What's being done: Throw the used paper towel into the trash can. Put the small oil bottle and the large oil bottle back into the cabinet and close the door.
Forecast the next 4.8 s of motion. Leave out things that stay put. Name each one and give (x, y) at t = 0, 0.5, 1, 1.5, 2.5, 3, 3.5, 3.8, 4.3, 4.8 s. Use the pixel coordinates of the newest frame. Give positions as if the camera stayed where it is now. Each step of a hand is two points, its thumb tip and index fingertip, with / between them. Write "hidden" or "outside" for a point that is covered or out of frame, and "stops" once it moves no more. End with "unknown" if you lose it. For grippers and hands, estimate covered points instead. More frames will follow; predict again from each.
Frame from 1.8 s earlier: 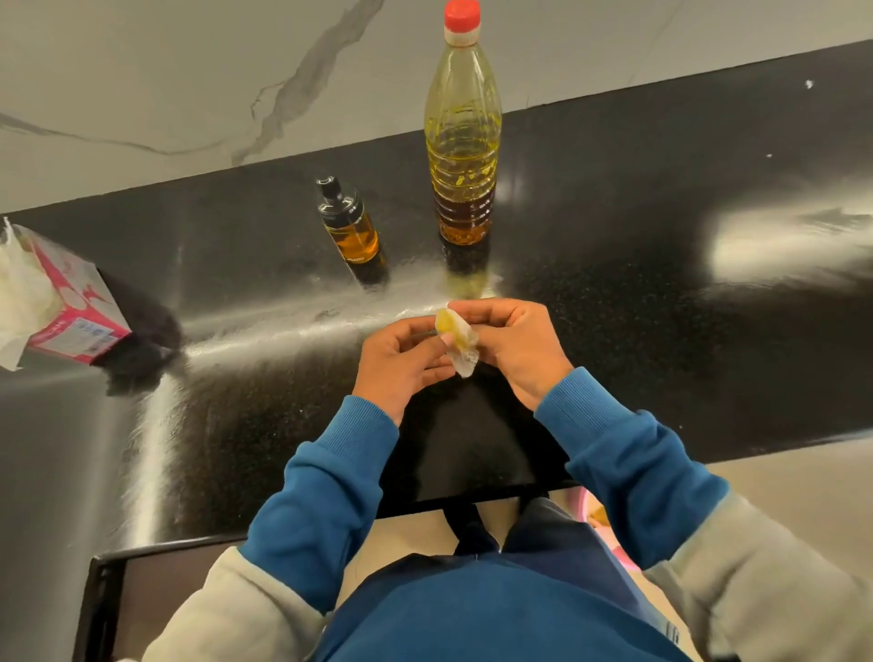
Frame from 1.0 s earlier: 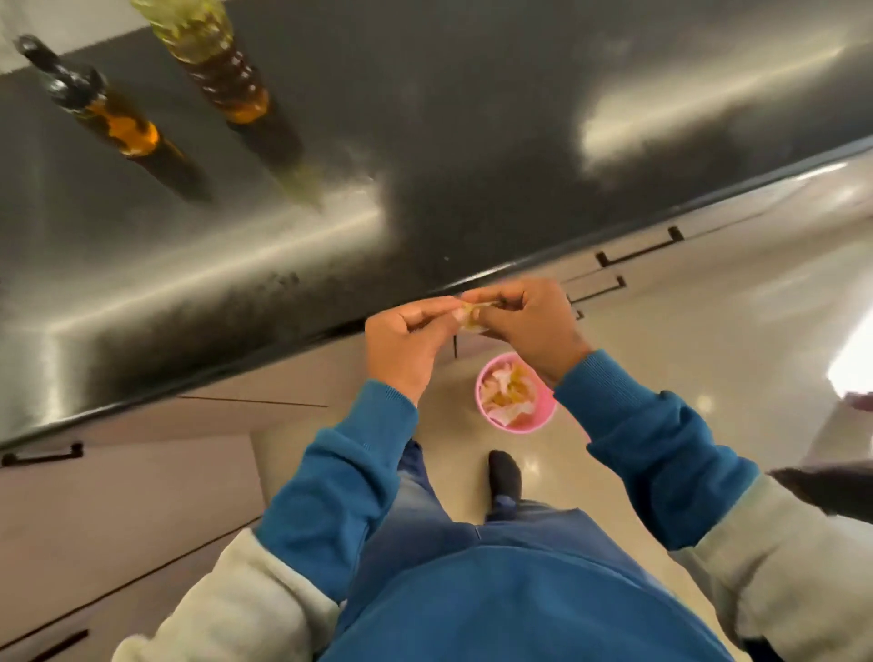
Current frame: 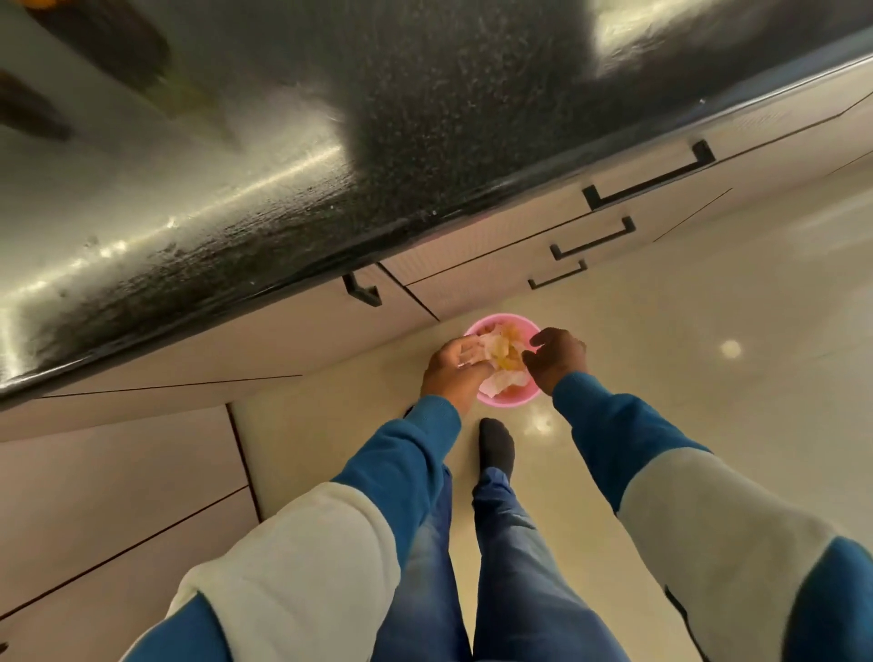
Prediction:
small oil bottle with black cap: (41, 3) (41, 3) (41, 3) (41, 3) outside outside outside hidden hidden hidden
left hand: (491, 367)/(482, 343) (412, 330)/(405, 300) outside outside outside outside outside unknown
right hand: (529, 351)/(531, 341) (453, 310)/(445, 320) outside outside outside outside outside unknown

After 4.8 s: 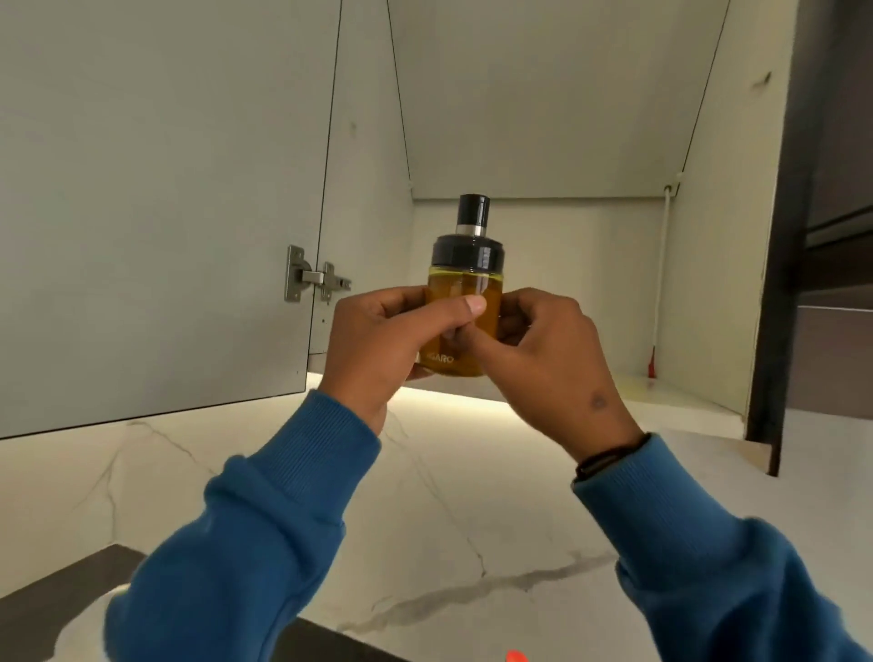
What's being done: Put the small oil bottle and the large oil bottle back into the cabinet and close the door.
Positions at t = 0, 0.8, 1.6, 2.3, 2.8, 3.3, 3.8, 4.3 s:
small oil bottle with black cap: (464, 291) (449, 316) (438, 294) stops
large oil bottle with red cap: (516, 657) (516, 657) (516, 657) (516, 657) outside outside (500, 620) (556, 304)
left hand: (471, 303)/(457, 296) (461, 319)/(445, 323) (432, 316)/(434, 309) outside outside outside (484, 635)/(451, 558) (546, 297)/(535, 277)
right hand: (450, 313)/(471, 321) (442, 326)/(457, 331) (444, 341)/(457, 327) outside outside outside (476, 656)/(508, 568) (551, 314)/(558, 292)

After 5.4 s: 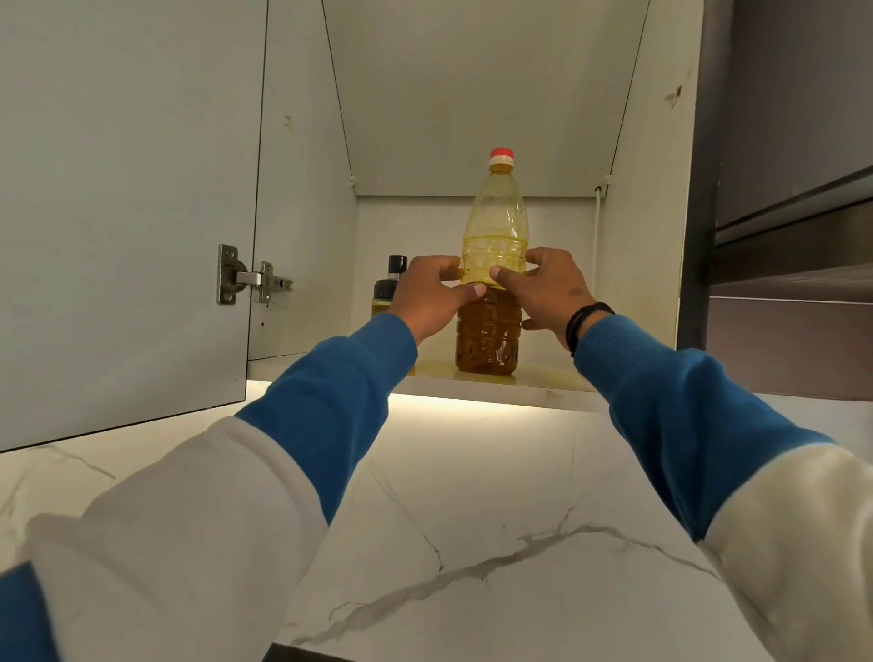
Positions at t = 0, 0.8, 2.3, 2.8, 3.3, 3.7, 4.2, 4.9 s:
large oil bottle with red cap: (494, 266) (482, 249) (482, 249) (482, 249) (482, 249) hidden hidden hidden
cabinet door with posted sheets: (130, 212) (130, 212) hidden hidden hidden (414, 43) (494, 81) (473, 112)
left hand: (483, 282)/(465, 261) (193, 250)/(207, 243) unknown
right hand: (492, 264)/(513, 258) (197, 193)/(242, 172) unknown

